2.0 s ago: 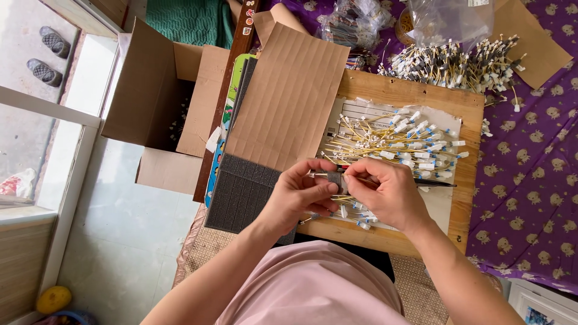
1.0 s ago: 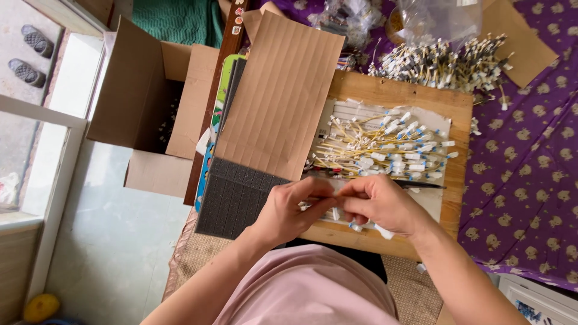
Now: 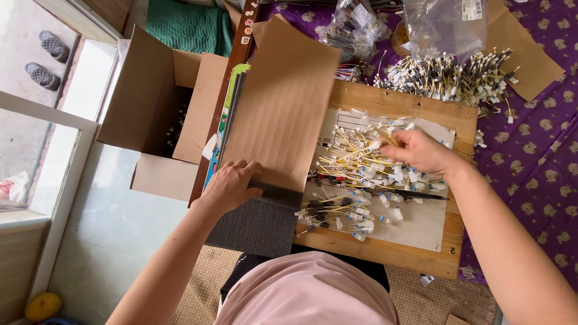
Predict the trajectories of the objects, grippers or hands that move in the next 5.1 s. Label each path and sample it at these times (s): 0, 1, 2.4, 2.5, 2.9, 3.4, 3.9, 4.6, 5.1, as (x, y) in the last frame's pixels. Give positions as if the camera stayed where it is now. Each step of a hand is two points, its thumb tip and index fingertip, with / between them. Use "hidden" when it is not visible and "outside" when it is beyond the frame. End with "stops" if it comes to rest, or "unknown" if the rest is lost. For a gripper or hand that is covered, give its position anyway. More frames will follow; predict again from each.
brown backing paper sheet with foam strips: (280, 113) (268, 114) stops
bunch of yellow wires with white connectors: (390, 141) (406, 134) (459, 149) (398, 172) (357, 170) (354, 170) (352, 171) (354, 173) (374, 177)
small gray foam strip: hidden hidden (308, 138) (310, 138) (294, 149) (308, 180) (322, 185) (329, 183) (330, 180)
left hand: (261, 193)/(259, 170) (296, 199)/(300, 189) (323, 172)/(298, 157) (328, 169)/(304, 150) (310, 167)/(290, 156) (304, 182)/(290, 165) (318, 189)/(314, 187) (329, 179)/(323, 184) (313, 171)/(339, 185)
right hand: (381, 152)/(381, 153) (402, 113)/(398, 113) (453, 118)/(439, 126) (383, 147)/(365, 136) (337, 167)/(332, 164) (334, 180)/(334, 171) (333, 177)/(338, 167) (343, 180)/(338, 168) (345, 182)/(344, 180)

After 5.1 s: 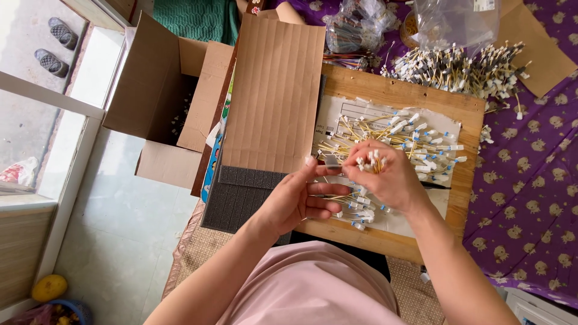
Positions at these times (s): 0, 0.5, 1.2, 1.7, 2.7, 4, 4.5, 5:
bunch of yellow wires with white connectors: (375, 166) (374, 177) (367, 183) (367, 191) (365, 164) (356, 164) stops
small gray foam strip: (331, 169) (329, 175) (326, 189) hidden hidden hidden hidden hidden
small gray foam strip: hidden hidden hidden hidden hidden (299, 187) (329, 169) (327, 171)
yellow wire with white connectors: (341, 174) (336, 177) (329, 189) (334, 196) (326, 162) hidden hidden hidden
left hand: (314, 159)/(340, 174) (335, 185)/(328, 150) (324, 201)/(330, 160) (333, 200)/(339, 188) (319, 158)/(315, 156) (296, 197)/(291, 188) (323, 174)/(319, 175) (326, 170)/(320, 177)
right hand: (346, 170)/(345, 169) (341, 182)/(342, 179) (336, 190)/(339, 189) (335, 193)/(333, 197) (337, 170)/(336, 162) stops

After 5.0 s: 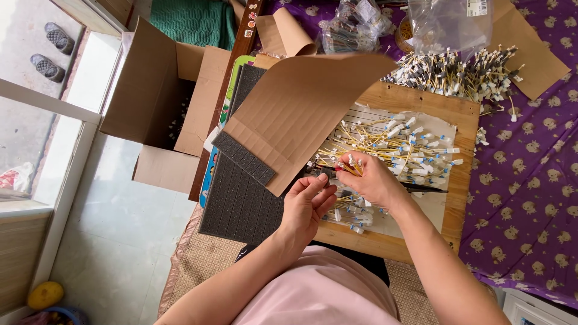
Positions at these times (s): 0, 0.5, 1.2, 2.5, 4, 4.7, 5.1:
bunch of yellow wires with white connectors: (354, 167) (353, 169) (369, 180) (391, 175) (354, 166) (357, 169) (361, 180)
yellow wire with white connectors: hidden hidden (342, 179) (319, 191) hidden hidden hidden
left hand: (324, 175)/(318, 182) (326, 170)/(319, 181) (321, 161)/(337, 170) (314, 194)/(321, 188) (321, 182)/(316, 181) (329, 168)/(323, 180) (299, 155)/(329, 171)
right hand: (339, 176)/(337, 168) (339, 176)/(337, 169) (347, 184)/(343, 175) (369, 168)/(370, 149) (337, 176)/(332, 167) (341, 175)/(340, 168) (338, 182)/(343, 181)

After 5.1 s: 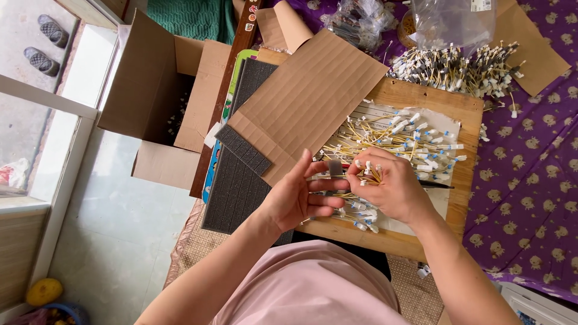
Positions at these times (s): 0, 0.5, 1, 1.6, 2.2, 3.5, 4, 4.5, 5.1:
bunch of yellow wires with white connectors: (370, 176) (371, 184) (374, 180) (382, 175) (346, 165) (365, 165) (374, 168) (374, 177) (385, 185)
yellow wire with white connectors: hidden hidden hidden hidden hidden hidden (342, 171) (341, 173) (339, 184)
left hand: (307, 151)/(336, 167) (321, 164)/(327, 157) (336, 188)/(340, 160) (254, 175)/(271, 161) (266, 211)/(258, 199) (333, 169)/(324, 176) (304, 149)/(337, 164) (320, 160)/(327, 153) (336, 187)/(337, 177)
right hand: (347, 178)/(352, 177) (345, 183)/(345, 183) (341, 180)/(341, 186) (359, 164)/(354, 161) (332, 169)/(334, 162) (342, 175)/(341, 164) (350, 177)/(352, 172) (350, 176)/(348, 172) (362, 158)/(348, 159)

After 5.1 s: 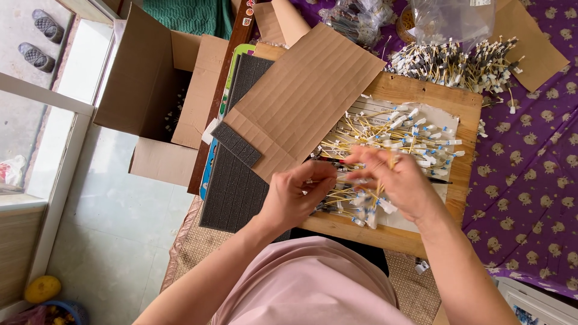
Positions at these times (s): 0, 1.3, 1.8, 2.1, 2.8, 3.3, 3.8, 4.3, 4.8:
bunch of yellow wires with white connectors: (383, 181) (339, 155) (353, 157) (354, 156) (374, 166) (376, 179) (373, 183) (377, 176) (373, 176)
small gray foam strip: hidden (294, 180) (329, 168) (330, 167) (341, 156) (337, 169) (338, 174) (341, 180) hidden
yellow wire with white connectors: hidden hidden hidden hidden (344, 168) (343, 171) (342, 179) (344, 181) hidden
left hand: (334, 183)/(335, 172) (288, 184)/(284, 177) (323, 175)/(319, 174) (324, 171)/(320, 173) (304, 145)/(339, 157) (338, 172)/(334, 158) (321, 158)/(337, 155) (345, 190)/(341, 142) (279, 165)/(293, 159)
right hand: (360, 153)/(346, 154) (329, 156)/(327, 155) (339, 166)/(336, 160) (340, 165)/(335, 158) (351, 170)/(354, 168) (349, 175)/(350, 173) (349, 181)/(349, 179) (349, 179)/(348, 180) (359, 164)/(350, 156)

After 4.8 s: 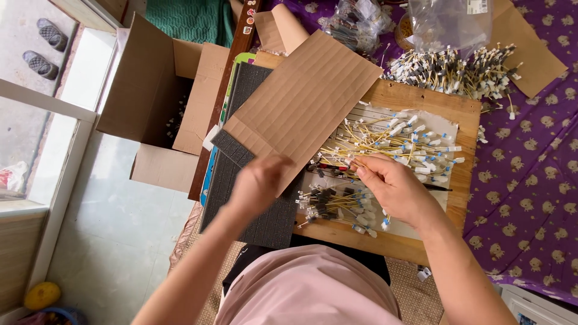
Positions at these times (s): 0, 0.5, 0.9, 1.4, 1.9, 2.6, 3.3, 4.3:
brown backing paper sheet with foam strips: (297, 109) (293, 114) (289, 116) stops
bunch of yellow wires with white connectors: (372, 181) (347, 162) (327, 160) (351, 163) (352, 166) (352, 168) (354, 167) (365, 180)
small gray foam strip: hidden hidden (251, 177) (264, 192) (320, 180) (328, 182) (330, 171) (331, 180)
left hand: (279, 170)/(293, 164) (255, 180)/(253, 171) (242, 180)/(248, 175) (263, 204)/(254, 199) (325, 185)/(314, 186) (336, 188)/(327, 174) (333, 174)/(327, 181) (324, 169)/(336, 171)
right hand: (358, 168)/(349, 160) (332, 165)/(330, 162) (325, 167)/(321, 164) (343, 176)/(337, 169) (342, 176)/(339, 168) (333, 176)/(334, 164) (342, 172)/(337, 167) (343, 178)/(344, 182)

